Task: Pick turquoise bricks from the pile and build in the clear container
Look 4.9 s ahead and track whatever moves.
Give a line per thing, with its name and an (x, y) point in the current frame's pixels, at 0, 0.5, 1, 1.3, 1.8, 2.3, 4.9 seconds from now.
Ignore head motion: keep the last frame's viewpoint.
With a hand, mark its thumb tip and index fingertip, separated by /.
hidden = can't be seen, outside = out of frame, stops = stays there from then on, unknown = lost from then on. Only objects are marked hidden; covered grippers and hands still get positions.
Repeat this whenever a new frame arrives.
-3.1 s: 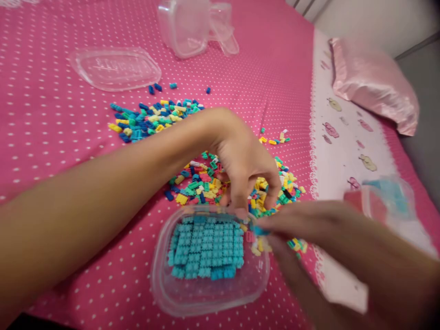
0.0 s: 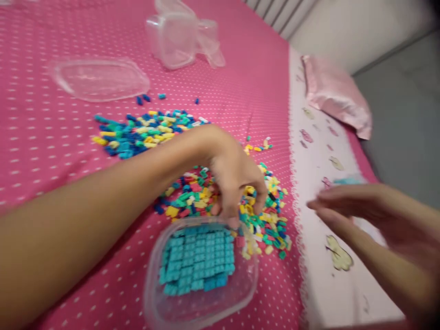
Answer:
left hand: (233, 233)/(258, 220) (249, 224)/(257, 210) (254, 229)/(257, 214) (252, 228)/(258, 213) (245, 228)/(258, 213) (243, 236)/(260, 220) (231, 241)/(263, 226)

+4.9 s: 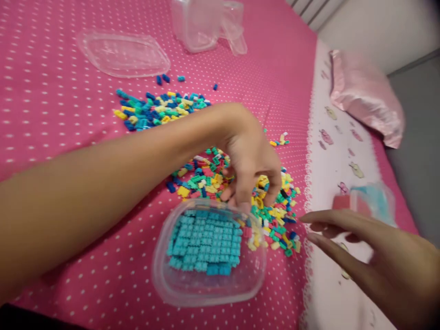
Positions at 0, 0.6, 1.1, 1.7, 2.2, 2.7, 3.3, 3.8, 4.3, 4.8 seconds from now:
turquoise brick: hidden hidden hidden hidden (285, 230) (236, 266) (236, 258) (241, 257) (241, 231) (238, 230)
left hand: (240, 223)/(272, 217) (260, 221)/(269, 209) (246, 218)/(267, 210) (242, 216)/(267, 208) (247, 222)/(270, 216) (239, 210)/(265, 207) (230, 214)/(269, 215) (231, 210)/(267, 212) (242, 227)/(264, 216) (247, 216)/(264, 212)
right hand: (316, 231)/(306, 223) (292, 226)/(288, 234) (287, 231)/(282, 236) (279, 224)/(278, 227) (293, 231)/(285, 229) (256, 254)/(236, 269) (248, 252)/(234, 270) (253, 250)/(236, 259) (252, 240)/(238, 230) (251, 242)/(237, 233)

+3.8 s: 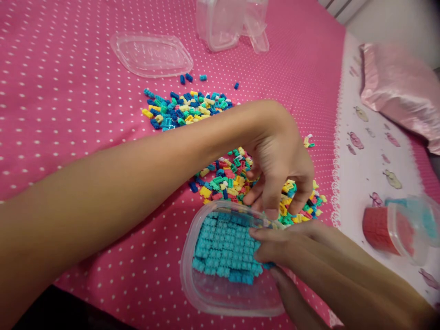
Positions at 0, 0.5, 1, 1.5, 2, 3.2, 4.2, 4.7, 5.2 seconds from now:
turquoise brick: (269, 266) (266, 237) (260, 234) hidden hidden hidden hidden hidden hidden
left hand: (257, 214)/(294, 218) (272, 233)/(290, 223) (273, 221)/(289, 218) (269, 224)/(294, 220) (261, 230)/(283, 219) (253, 230)/(283, 221) (297, 151)/(293, 156) (301, 145)/(294, 151) (299, 147)/(296, 154)
right hand: (282, 259)/(263, 267) (278, 247)/(263, 235) (275, 249)/(259, 237) unknown

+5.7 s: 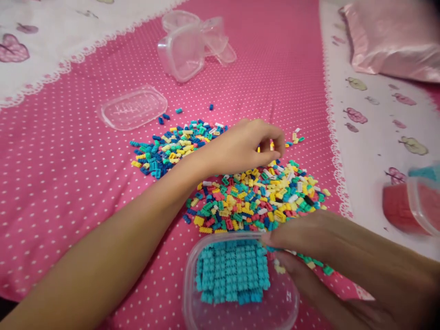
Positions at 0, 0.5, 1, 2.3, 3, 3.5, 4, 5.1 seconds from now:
turquoise brick: (272, 248) (266, 249) hidden (259, 247) (257, 245) hidden hidden hidden
left hand: (272, 156)/(278, 161) (271, 155)/(279, 161) (273, 156)/(279, 161) (271, 158)/(282, 163) (271, 159)/(282, 162) (268, 159)/(277, 163) (241, 193)/(250, 192) (241, 179)/(254, 189)

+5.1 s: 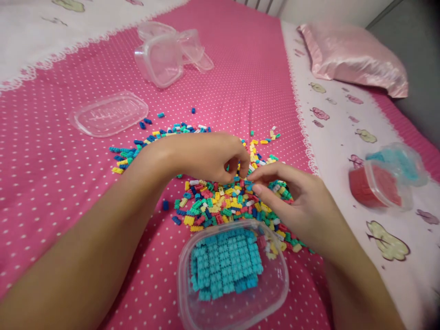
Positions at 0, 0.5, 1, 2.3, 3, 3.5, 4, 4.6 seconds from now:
turquoise brick: hidden hidden hidden (252, 196) (251, 203) (225, 257) (222, 252) hidden
left hand: (227, 175)/(240, 184) (225, 176)/(238, 184) (228, 178)/(238, 183) (244, 195)/(258, 198) (246, 200)/(255, 189) (238, 196)/(246, 182) (241, 196)/(250, 181) (242, 197)/(251, 181)

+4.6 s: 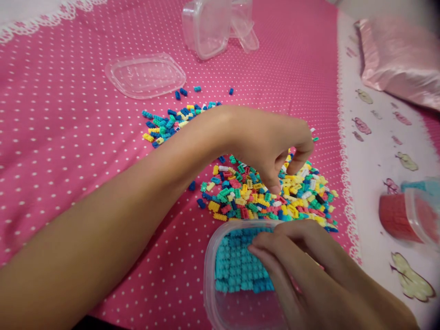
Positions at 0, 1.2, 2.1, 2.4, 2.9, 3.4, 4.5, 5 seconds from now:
left hand: (276, 192)/(288, 177) (275, 192)/(287, 176) (275, 189)/(288, 176) (274, 188)/(284, 175) (239, 166)/(245, 170) (222, 165)/(222, 166) (245, 176)/(246, 153) unknown
right hand: (265, 252)/(253, 244) (259, 246)/(242, 245) (260, 247)/(248, 235) (258, 250)/(251, 237) (297, 177)/(287, 173) (272, 180)/(253, 165) (285, 180)/(279, 178) unknown

